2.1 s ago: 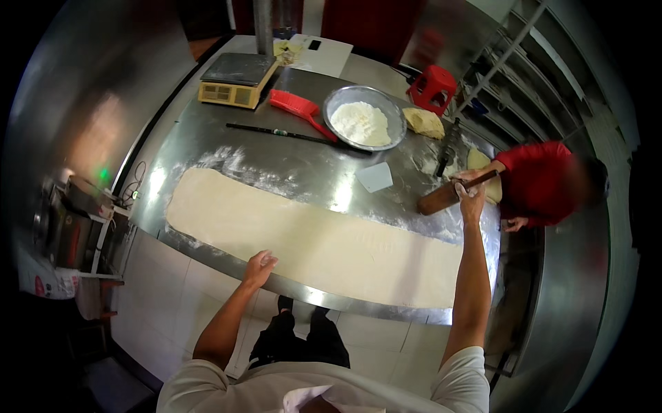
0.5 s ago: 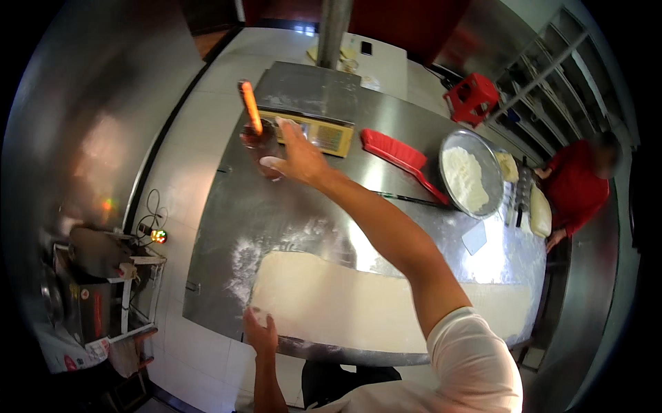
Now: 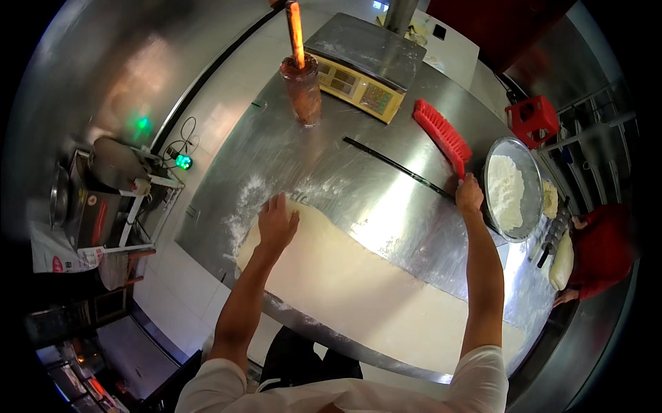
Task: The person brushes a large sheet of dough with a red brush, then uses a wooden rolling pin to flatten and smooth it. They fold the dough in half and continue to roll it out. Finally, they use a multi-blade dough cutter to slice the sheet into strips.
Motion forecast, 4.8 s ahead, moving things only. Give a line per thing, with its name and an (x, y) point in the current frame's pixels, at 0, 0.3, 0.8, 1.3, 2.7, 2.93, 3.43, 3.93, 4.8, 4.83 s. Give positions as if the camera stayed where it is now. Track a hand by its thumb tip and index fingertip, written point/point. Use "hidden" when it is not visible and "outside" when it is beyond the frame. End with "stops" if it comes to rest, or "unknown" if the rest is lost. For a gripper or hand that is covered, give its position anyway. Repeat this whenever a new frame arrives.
red hand brush: (447, 142) (453, 174) (309, 152) (314, 159) (396, 244) (432, 274) (480, 294) (490, 297) (528, 313) (528, 313)
long sheet of dough: (372, 301) (379, 295) (370, 295) (375, 299) (396, 307) (397, 312) (443, 331) (433, 327) (464, 341) (464, 341)
left hand: (295, 213)/(282, 194) (298, 212)/(292, 198) (299, 237)/(296, 222) (320, 228)/(311, 218) (301, 233)/(299, 227) (285, 219)/(286, 209) (437, 319)/(445, 302) (478, 320)/(478, 306) (485, 328)/(477, 315) (485, 329)/(477, 315)
right hand: (461, 181)/(467, 181) (473, 219)/(478, 226) (338, 145)/(356, 153) (345, 147)/(365, 154) (407, 232)/(418, 234) (437, 262)/(448, 267) (478, 274)/(483, 274) (477, 268)/(483, 266) (519, 292)/(522, 293) (517, 291)/(520, 291)

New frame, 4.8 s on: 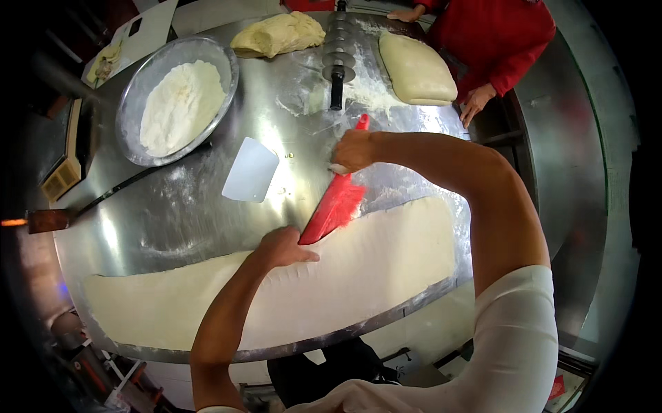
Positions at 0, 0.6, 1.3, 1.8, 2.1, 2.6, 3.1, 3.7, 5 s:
red hand brush: (336, 200) (352, 188) (338, 179) (297, 202) (297, 202) (297, 202) (297, 202) (297, 202) (374, 205)
white plastic dough scraper: (250, 170) (250, 170) (250, 170) (250, 170) (253, 168) (251, 197) (322, 225) (240, 204) (214, 211)
long sheet of dough: (290, 293) (298, 289) (278, 289) (253, 295) (248, 293) (249, 295) (250, 296) (253, 287) (282, 288)
left hand: (312, 258)/(290, 247) (337, 253)/(319, 239) (326, 242)/(325, 236) (339, 233)/(337, 227) (346, 230)/(342, 227) (344, 241)/(341, 233) (344, 251)/(342, 242) (346, 235)/(345, 227) (354, 262)/(348, 263)
right hand: (334, 168)/(351, 161) (320, 170)/(332, 162) (350, 151)/(363, 150) (298, 166)/(282, 155) (255, 182)/(231, 170) (269, 195)/(269, 184) (327, 229)/(322, 224) (246, 194)/(253, 188) (390, 165)/(397, 148)

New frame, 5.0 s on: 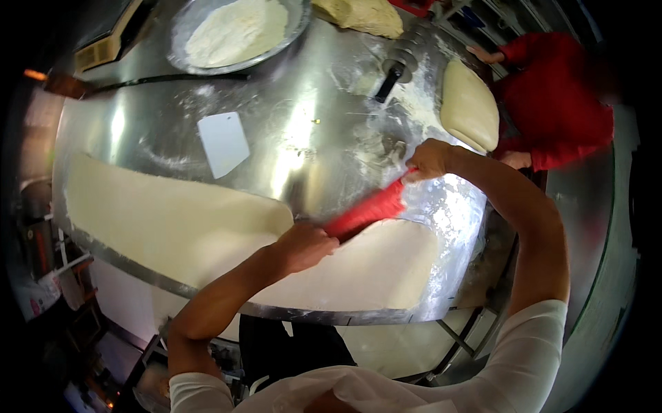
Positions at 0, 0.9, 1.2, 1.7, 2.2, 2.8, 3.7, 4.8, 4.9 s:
red hand brush: (372, 206) (500, 172) (490, 194) (448, 199) (158, 248) (47, 238) (172, 325) (325, 254) (307, 236)
long sheet of dough: (248, 243) (272, 249) (262, 248) (207, 225) (152, 205) (193, 229) stops
left hand: (328, 251)/(321, 250) (313, 223)/(311, 208) (312, 231)/(313, 207) (168, 267)/(149, 255) (81, 215)/(77, 213) (103, 295)/(97, 289) (113, 306)/(104, 297) (237, 158)/(256, 145) (227, 161)/(251, 143)
right hand: (404, 179)/(417, 167) (520, 165)/(532, 154) (499, 216)/(508, 226) (459, 227)/(462, 237) (231, 296)/(238, 292) (94, 238)/(99, 244) (245, 303)/(242, 309) (334, 318)/(331, 326) (323, 310)/(319, 319)

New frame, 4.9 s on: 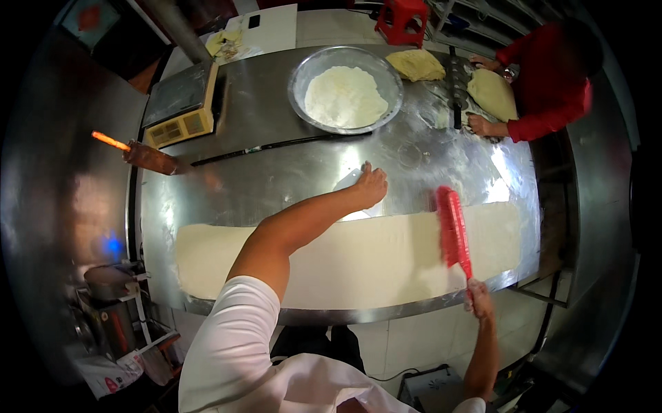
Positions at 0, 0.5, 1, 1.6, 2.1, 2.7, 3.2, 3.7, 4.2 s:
red hand brush: (455, 232) (424, 239) (275, 217) (429, 200) (337, 271) (178, 285) (266, 302) (341, 305) (352, 304)
white plastic dough scraper: (361, 193) (346, 202) (232, 193) (207, 192) stops
long sheet of dough: (346, 261) (346, 261) (346, 261) (346, 261) (310, 256) (320, 255) (318, 261) (364, 258) (372, 249)
left hand: (370, 202)/(386, 184) (368, 207)/(374, 189) (219, 185)/(218, 184) (196, 265)/(179, 258) (198, 276)/(189, 274) (203, 265)/(200, 261) (187, 268)/(191, 264) (194, 273)/(203, 268) (314, 279)/(318, 272)
right hand: (472, 286)/(470, 294) (437, 295)/(436, 307) (308, 254)/(304, 259) (435, 240)/(430, 253) (368, 313)/(373, 319) (205, 323)/(212, 318) (262, 318)/(270, 323) (335, 324)/(341, 327) (354, 330)/(361, 330)

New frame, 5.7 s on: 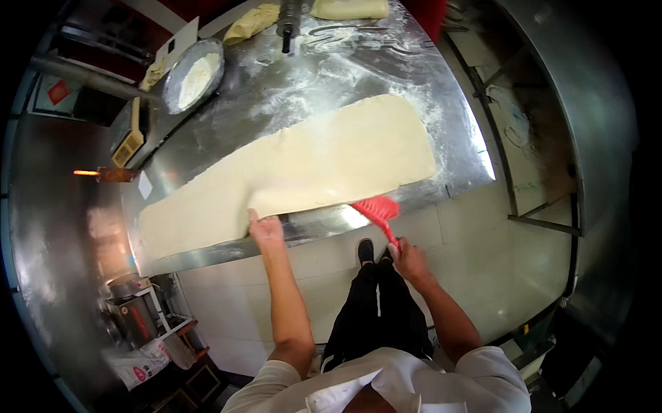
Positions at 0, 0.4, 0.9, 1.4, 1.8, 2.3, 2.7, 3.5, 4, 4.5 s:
red hand brush: (376, 211) (417, 191) (456, 158) (388, 80) (377, 51) (404, 72) (373, 131) (360, 114) (313, 185) (247, 275)
long sheet of dough: (284, 173) (286, 179) (273, 199) (272, 207) (273, 203) (267, 193) (262, 184) stops
left hand: (251, 209)/(257, 200) (289, 199)/(294, 190) (378, 179)/(379, 175) (390, 179)/(387, 175) (403, 177)/(400, 174) (392, 176)/(396, 171) (371, 249)/(372, 244) (447, 355)/(445, 356) (374, 367)/(380, 367) (357, 364)/(361, 362)
right hand: (387, 246)/(397, 246) (439, 220)/(448, 220) (491, 172)/(495, 168) (434, 67)/(437, 66) (420, 57)/(435, 68) (440, 82)/(451, 91) (427, 139)/(423, 140) (401, 119)/(407, 127) (361, 183)/(359, 184) (278, 254)/(292, 246)

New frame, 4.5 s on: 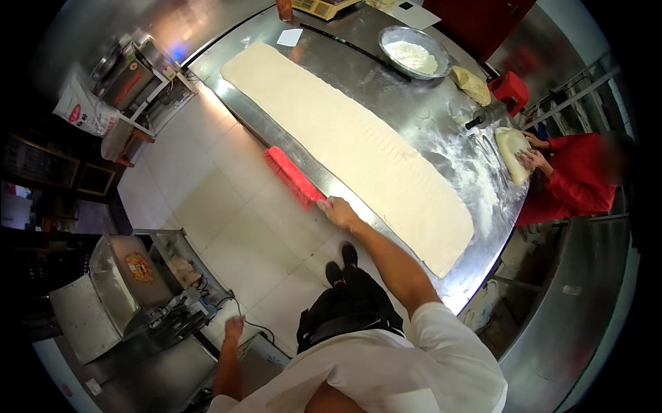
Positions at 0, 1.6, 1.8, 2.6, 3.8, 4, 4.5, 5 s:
red hand brush: (296, 180) (303, 97) (378, 120) (357, 113) (316, 66) (297, 59) (361, 94) (434, 136)
white plastic dough scraper: (290, 37) (290, 37) (290, 37) (290, 37) (309, 44) (290, 41) (276, 36) (278, 37)
left hand: (245, 315)/(248, 316) (171, 164)/(169, 170) (181, 173)/(180, 180) (172, 183)/(171, 191) (295, 49)/(312, 42) (280, 47)/(288, 38) (267, 45)/(270, 35) (224, 79)/(220, 75)
right hand: (335, 199)/(343, 206) (301, 122)/(301, 130) (368, 143)/(363, 154) (355, 134)/(353, 139) (303, 87)/(298, 94) (286, 78)/(281, 82) (343, 114)/(342, 115) (420, 157)/(412, 164)

